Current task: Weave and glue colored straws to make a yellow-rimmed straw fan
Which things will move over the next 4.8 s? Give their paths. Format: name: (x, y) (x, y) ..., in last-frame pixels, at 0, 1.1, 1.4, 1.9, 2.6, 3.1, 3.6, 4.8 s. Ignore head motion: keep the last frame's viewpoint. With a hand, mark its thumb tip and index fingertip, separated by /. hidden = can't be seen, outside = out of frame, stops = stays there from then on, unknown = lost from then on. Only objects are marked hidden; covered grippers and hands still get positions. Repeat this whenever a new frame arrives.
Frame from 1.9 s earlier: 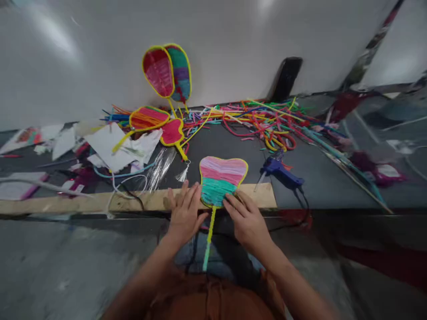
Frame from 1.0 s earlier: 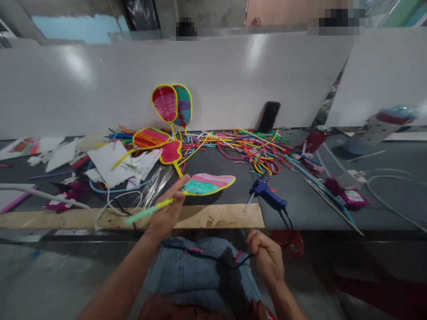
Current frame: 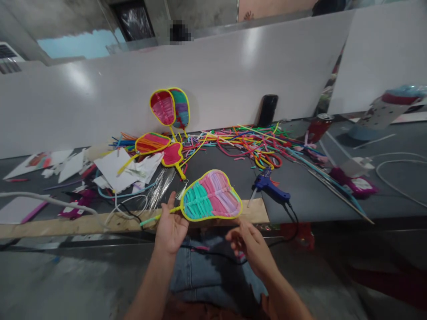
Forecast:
pink and teal yellow-rimmed fan: (209, 197) (213, 190) stops
left hand: (164, 203)/(173, 191) (138, 230)/(174, 205) (153, 234)/(182, 207) (186, 225)/(186, 204) (196, 206)/(189, 190) (190, 203)/(191, 194) (185, 203)/(181, 188) (192, 201)/(187, 187)
right hand: (242, 221)/(234, 226) (212, 190)/(212, 188) (191, 222)/(194, 222) (225, 194)/(235, 208) (269, 212)/(270, 219) (249, 210)/(250, 212) (273, 192)/(273, 181) (239, 142)/(241, 137)

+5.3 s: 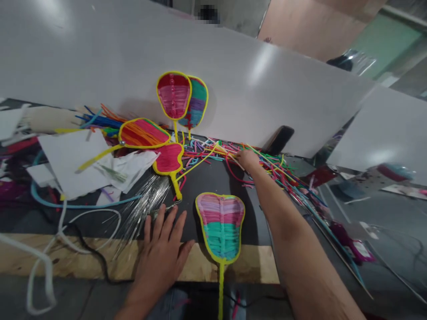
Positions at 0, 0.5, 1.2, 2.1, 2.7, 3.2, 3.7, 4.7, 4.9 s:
pink and teal yellow-rimmed fan: (221, 226) (221, 226) (221, 226) (221, 222) (217, 223) (217, 225) (210, 233) (210, 230) (209, 242)
yellow pipe cleaner straw: hidden (277, 130) (290, 135) (273, 219) (294, 252) (292, 296) (292, 285) (277, 266) (272, 272)
left hand: (188, 239)/(184, 214) (188, 237)/(184, 213) (188, 237)/(183, 213) (231, 304)/(237, 257) (186, 271)/(196, 243) (194, 277)/(195, 279) (177, 278)/(179, 271) (193, 276)/(202, 263) (196, 291)/(199, 284)
right hand: (234, 156)/(236, 152) (273, 128)/(273, 130) (289, 129)/(286, 132) (272, 220)/(266, 218) (296, 262)/(286, 255) (296, 302)/(282, 294) (297, 296)/(287, 286) (277, 270)/(268, 265) (274, 275)/(267, 270)

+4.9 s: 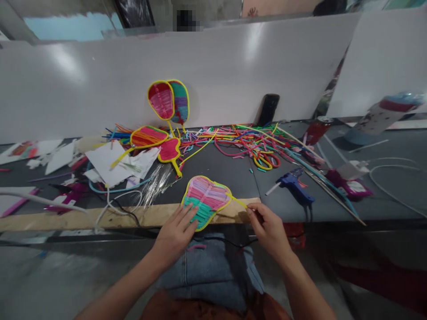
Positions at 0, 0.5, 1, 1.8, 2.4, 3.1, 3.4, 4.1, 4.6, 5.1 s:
pink and teal yellow-rimmed fan: (205, 201) (182, 180) (199, 200) (205, 234) (199, 229) (198, 227) (198, 227) (198, 227) (191, 227) (185, 221)
yellow pipe cleaner straw: (250, 210) (255, 204) (244, 204) (244, 226) (235, 211) (231, 204) (225, 203) (227, 207) (219, 213) (213, 206)
left hand: (194, 226)/(197, 225) (163, 201)/(163, 201) (176, 219)/(178, 215) (193, 222)/(199, 202) (192, 213)/(195, 204) (188, 209)/(193, 202) (193, 204)/(198, 200) (205, 205)/(204, 206) (196, 206)/(193, 206) (187, 199)/(183, 199)
right hand: (250, 210)/(247, 210) (253, 205)/(250, 204) (242, 190)/(234, 192) (227, 219)/(221, 219) (233, 206)/(223, 199) (227, 200)/(223, 201) (221, 203)/(216, 204) (225, 201)/(219, 198) (219, 214)/(216, 212) (210, 203)/(208, 204)

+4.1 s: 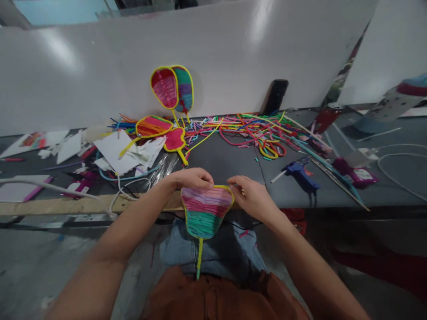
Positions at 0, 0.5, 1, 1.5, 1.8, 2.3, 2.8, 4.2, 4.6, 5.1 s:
pink and teal yellow-rimmed fan: (205, 211) (198, 211) (193, 206) (200, 200) (199, 200) (199, 199) (201, 197) (208, 221) (205, 199) (196, 213)
yellow pipe cleaner straw: (233, 192) (225, 198) (220, 191) (221, 184) (222, 180) (224, 184) (219, 188) (218, 247) (223, 187) (238, 172)
left hand: (212, 191)/(211, 192) (204, 191)/(200, 191) (195, 184)/(190, 184) (197, 177)/(194, 178) (198, 177)/(195, 179) (194, 177)/(192, 179) (190, 178)/(189, 181) (179, 222)/(185, 224) (182, 190)/(188, 190) (203, 191)/(203, 192)
right hand: (231, 186)/(225, 184) (226, 198)/(222, 197) (217, 187)/(215, 189) (218, 175)/(218, 176) (218, 177)/(217, 178) (221, 183)/(221, 184) (218, 191)/(214, 190) (232, 241)/(226, 241) (230, 192)/(225, 192) (231, 179)/(229, 165)

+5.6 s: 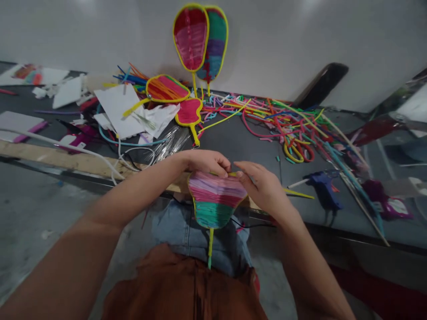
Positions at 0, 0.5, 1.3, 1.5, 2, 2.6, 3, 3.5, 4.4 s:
pink and teal yellow-rimmed fan: (216, 198) (219, 199) (222, 203) (222, 203) (221, 203) (222, 203) (220, 204) (219, 204) (207, 201)
yellow pipe cleaner straw: (262, 183) (265, 189) (264, 184) (264, 183) (268, 183) (269, 187) (269, 193) (266, 194) (239, 194)
left hand: (225, 181)/(226, 181) (226, 181)/(225, 181) (227, 188)/(233, 183) (227, 189)/(236, 181) (226, 181)/(236, 175) (224, 180)/(230, 172) (222, 183)/(231, 180) (224, 182)/(229, 181) (203, 177)/(205, 175)
right hand: (242, 174)/(233, 167) (241, 178)/(235, 176) (250, 182)/(245, 186) (247, 182)/(242, 185) (245, 181)/(240, 185) (254, 182)/(246, 182) (256, 186)/(253, 189) (253, 184)/(245, 185) (240, 193)/(234, 190)

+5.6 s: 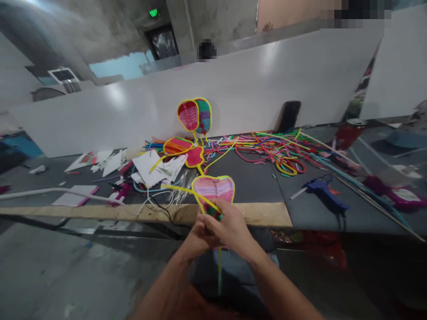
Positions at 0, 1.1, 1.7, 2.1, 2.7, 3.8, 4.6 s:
pink and teal yellow-rimmed fan: (215, 196) (217, 213) (245, 198) (243, 197) (231, 197) (222, 205) (229, 222)
yellow pipe cleaner straw: (204, 199) (249, 209) (272, 210) (269, 208) (256, 205) (260, 194) (261, 209)
left hand: (229, 241)/(224, 210) (214, 237)/(215, 215) (195, 209)/(201, 207) (202, 217)/(203, 224) (223, 231)/(225, 201) (214, 226)/(215, 212) (217, 211)/(217, 200)
right hand: (203, 215)/(203, 206) (232, 217)/(230, 214) (255, 205)/(266, 214) (253, 203)/(263, 214) (236, 206)/(237, 210) (250, 190)/(249, 189) (250, 206)/(248, 206)

